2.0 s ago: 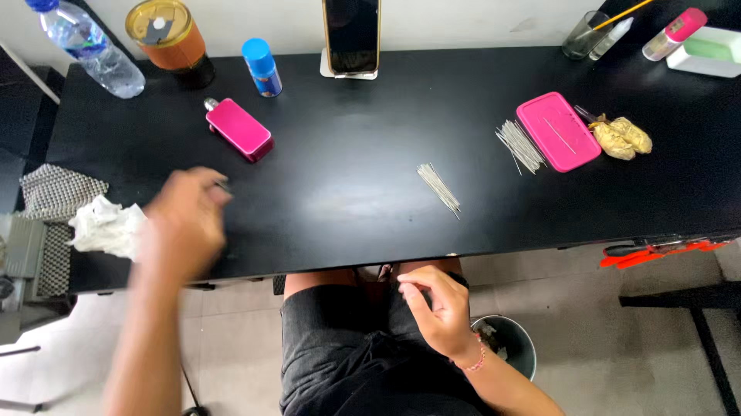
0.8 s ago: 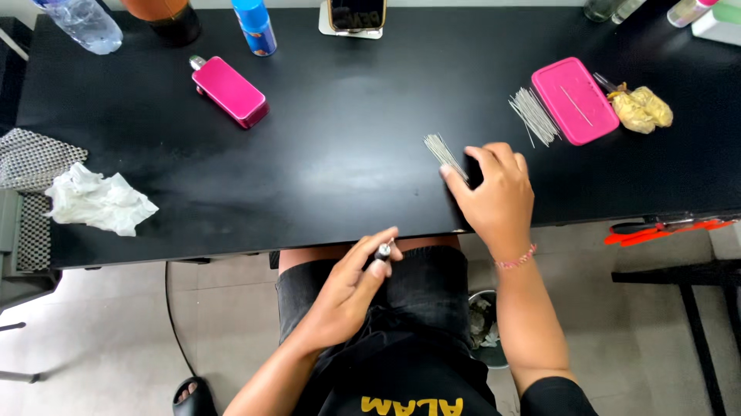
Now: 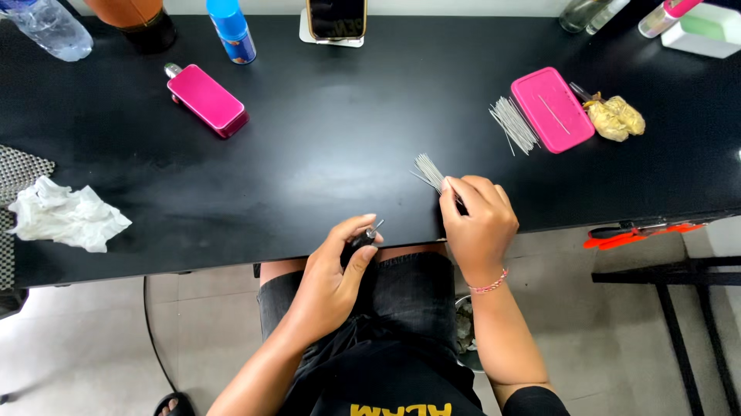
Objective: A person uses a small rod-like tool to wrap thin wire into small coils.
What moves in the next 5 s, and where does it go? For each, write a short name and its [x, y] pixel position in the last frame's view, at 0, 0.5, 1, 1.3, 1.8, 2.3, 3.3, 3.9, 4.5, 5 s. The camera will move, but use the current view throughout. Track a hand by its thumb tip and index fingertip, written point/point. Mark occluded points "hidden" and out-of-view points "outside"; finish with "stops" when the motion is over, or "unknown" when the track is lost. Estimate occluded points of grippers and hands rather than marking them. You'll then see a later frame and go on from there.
black coiling tool with metal rod: [366, 236] [371, 225] [388, 297] [385, 312] [386, 315] [385, 310] [380, 286] [382, 287] [390, 276] [396, 281]
black winding cap: [460, 205] [455, 275] hidden hidden hidden hidden [430, 282] [414, 287] [421, 284] [413, 283]
thin silver wire: hidden [409, 261] [424, 294] [419, 310] [412, 316] [412, 312] [399, 258] [398, 256] [403, 305] [413, 266]
left hand: [369, 248]/[374, 218] [391, 253]/[396, 254] [371, 299]/[371, 292] [370, 307]/[370, 301] [370, 308]/[370, 305] [377, 310]/[402, 307] [390, 293]/[393, 278] [393, 298]/[396, 277] [387, 277]/[399, 271] [392, 282]/[402, 271]
right hand: [453, 181]/[447, 182] [420, 262]/[421, 266] [445, 287]/[441, 289] [440, 306]/[431, 302] [438, 319]/[432, 315] [429, 307]/[434, 312] [424, 288]/[425, 271] [403, 300]/[417, 276] [437, 285]/[403, 267] [411, 296]/[418, 284]

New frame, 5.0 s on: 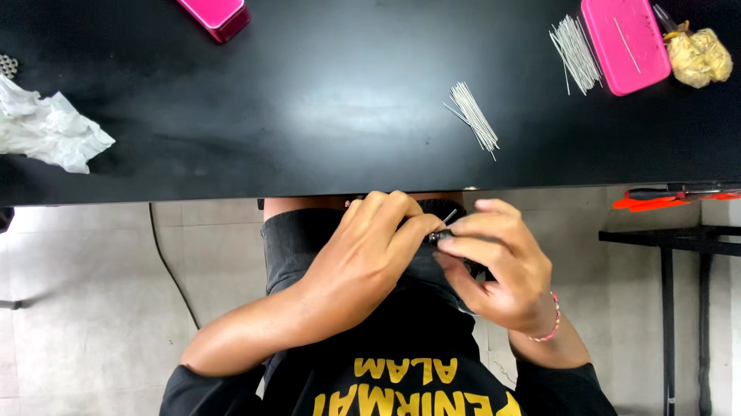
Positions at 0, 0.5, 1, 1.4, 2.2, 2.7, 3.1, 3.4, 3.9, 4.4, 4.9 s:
black coiling tool with metal rod: [426, 235] [419, 234] [413, 234] [413, 233] [415, 231] [419, 235] [415, 233] [411, 232] [419, 234] [440, 239] [395, 213]
black winding cap: [443, 238] [452, 246] [458, 248] [450, 244] [459, 248] [456, 252] [449, 249] [461, 247] [455, 254] [465, 245] [529, 184]
thin silver wire: [447, 218] [423, 276] hidden hidden [435, 255] hidden hidden hidden hidden hidden hidden
left hand: [421, 236]/[434, 224] [418, 223]/[425, 234] [426, 234]/[435, 234] [412, 229]/[412, 248] [419, 232]/[434, 226] [420, 226]/[424, 240] [422, 227]/[432, 227] [415, 231]/[434, 227] [419, 224]/[419, 243] [440, 259]/[441, 246] [405, 229]/[395, 197]
right hand: [439, 252]/[450, 240] [471, 220]/[444, 206] [471, 261]/[443, 206] [465, 237]/[464, 219] [460, 273]/[448, 218] [476, 229]/[449, 199] [454, 243]/[437, 198] [455, 259]/[450, 212] [473, 233]/[453, 206] [486, 212]/[432, 188] [523, 175]/[535, 162]

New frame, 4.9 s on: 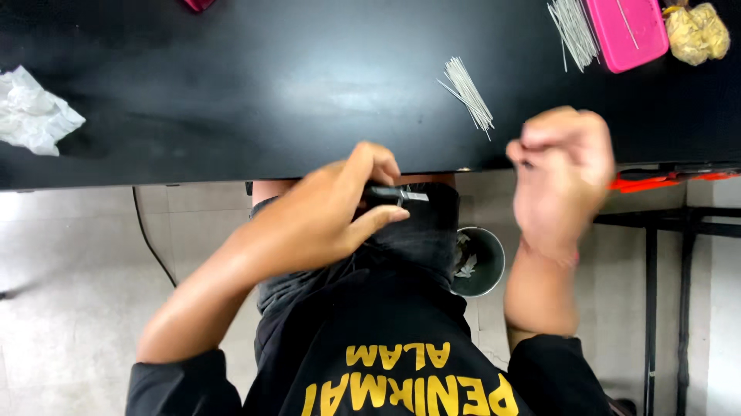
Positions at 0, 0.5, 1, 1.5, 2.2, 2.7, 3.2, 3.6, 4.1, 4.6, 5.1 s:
black coiling tool with metal rod: [390, 194] [360, 91] [426, 105] [441, 246] [446, 255] [433, 210] [432, 219] [438, 219] [444, 209] stops
black winding cap: [528, 163] [490, 126] [513, 183] hidden hidden [494, 208] [484, 221] [472, 220] [467, 218] [477, 222] [470, 221]
thin silver wire: hidden hidden [457, 159] [469, 244] [468, 259] [464, 168] [465, 176] [454, 170] [458, 198] [461, 224] hidden
left hand: [401, 211]/[390, 178] [381, 105]/[342, 93] [438, 141]/[433, 148] [419, 228]/[420, 229] [433, 257]/[444, 239] [438, 221]/[454, 196] [447, 231]/[454, 211] [451, 234]/[458, 208] [435, 195]/[444, 202] [446, 213]/[459, 199] [436, 202]/[426, 223]
right hand: [522, 154]/[535, 140] [484, 105]/[485, 114] [469, 157]/[473, 170] [515, 244]/[504, 228] [489, 267]/[491, 260] [518, 210]/[503, 186] [502, 220]/[488, 219] [463, 235]/[486, 207] [474, 190]/[483, 237] [457, 233]/[477, 213] [492, 194]/[483, 163]

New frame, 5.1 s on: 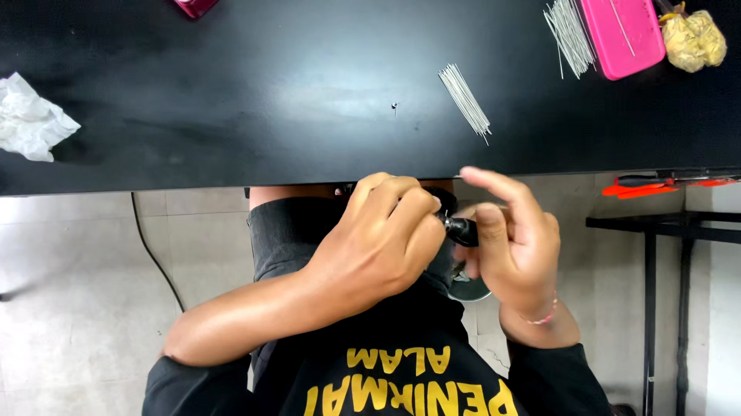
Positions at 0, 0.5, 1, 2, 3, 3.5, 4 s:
black coiling tool with metal rod: [441, 218] [428, 222] hidden hidden [416, 223] hidden hidden
left hand: [429, 214]/[419, 234] [445, 219]/[440, 220] [422, 217]/[426, 224] [419, 210]/[433, 216] [440, 228]/[433, 225] [432, 220]/[417, 234] [448, 246]/[453, 219]
right hand: [486, 205]/[477, 173] [463, 236]/[450, 192] [447, 245]/[467, 223] [448, 244]/[456, 228] [488, 254]/[447, 192] [478, 224]/[465, 192] [487, 215]/[444, 174]

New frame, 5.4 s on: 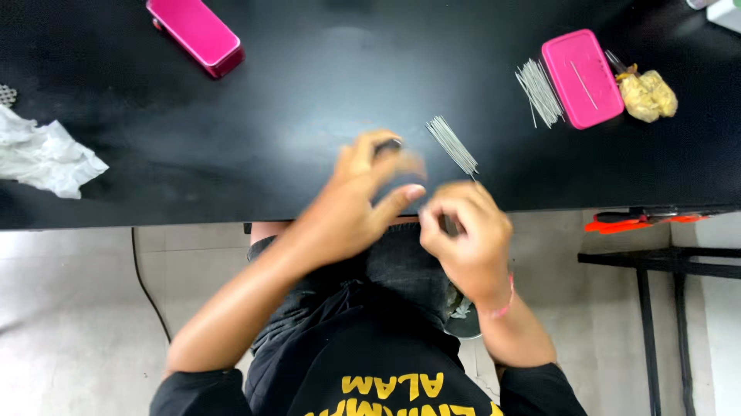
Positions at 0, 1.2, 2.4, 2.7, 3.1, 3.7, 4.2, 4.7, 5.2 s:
black coiling tool with metal rod: [388, 147] [426, 287] [414, 256] [406, 251] [414, 250] [415, 252] [416, 254] [403, 247] [415, 259]
black winding cap: [449, 225] hidden [461, 260] [450, 258] [455, 263] [448, 259] [456, 270] [440, 261] [447, 280]
thin silver wire: hidden [446, 292] [438, 224] [429, 227] [430, 293] [442, 229] [415, 303] hidden hidden
left hand: [412, 185]/[410, 165] [411, 278]/[410, 276] [427, 270]/[432, 248] [428, 270]/[435, 250] [434, 253]/[431, 237] [416, 249]/[422, 248] [420, 243]/[425, 251] [412, 243]/[424, 246] [433, 254]/[431, 254]
right hand: [438, 193]/[438, 206] [475, 308]/[471, 299] [452, 272]/[468, 253] [446, 256]/[458, 254] [472, 247]/[434, 255] [441, 266]/[454, 247] [451, 260]/[433, 238] [440, 272]/[448, 256] [458, 259]/[441, 229]

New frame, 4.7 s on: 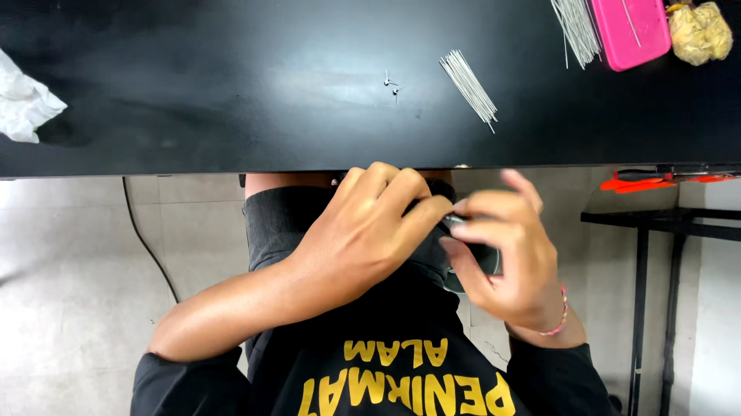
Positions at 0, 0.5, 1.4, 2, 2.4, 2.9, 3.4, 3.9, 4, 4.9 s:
black coiling tool with metal rod: [412, 206] [427, 221] [394, 195] [423, 219] [403, 206] [417, 219] [450, 226] [395, 178] [397, 138] [419, 124]
black winding cap: [454, 222] [461, 244] [454, 226] [457, 238] [444, 222] [454, 241] [472, 231] [525, 157] [499, 136] [503, 216]
left hand: [423, 201]/[437, 205] [448, 215]/[446, 215] [434, 207]/[407, 233] [437, 212]/[438, 212] [412, 207]/[431, 206] [455, 224]/[434, 213] [449, 249]/[447, 235] [407, 195]/[403, 152] [405, 163]/[392, 130] [427, 159]/[423, 160]
right hand: [453, 235]/[464, 217] [476, 220]/[456, 185] [472, 217]/[477, 177] [468, 222]/[434, 173] [441, 237]/[447, 224] [473, 220]/[448, 189] [501, 192]/[424, 171] [504, 165]/[512, 150] [494, 124]/[485, 116] [463, 184]/[471, 189]

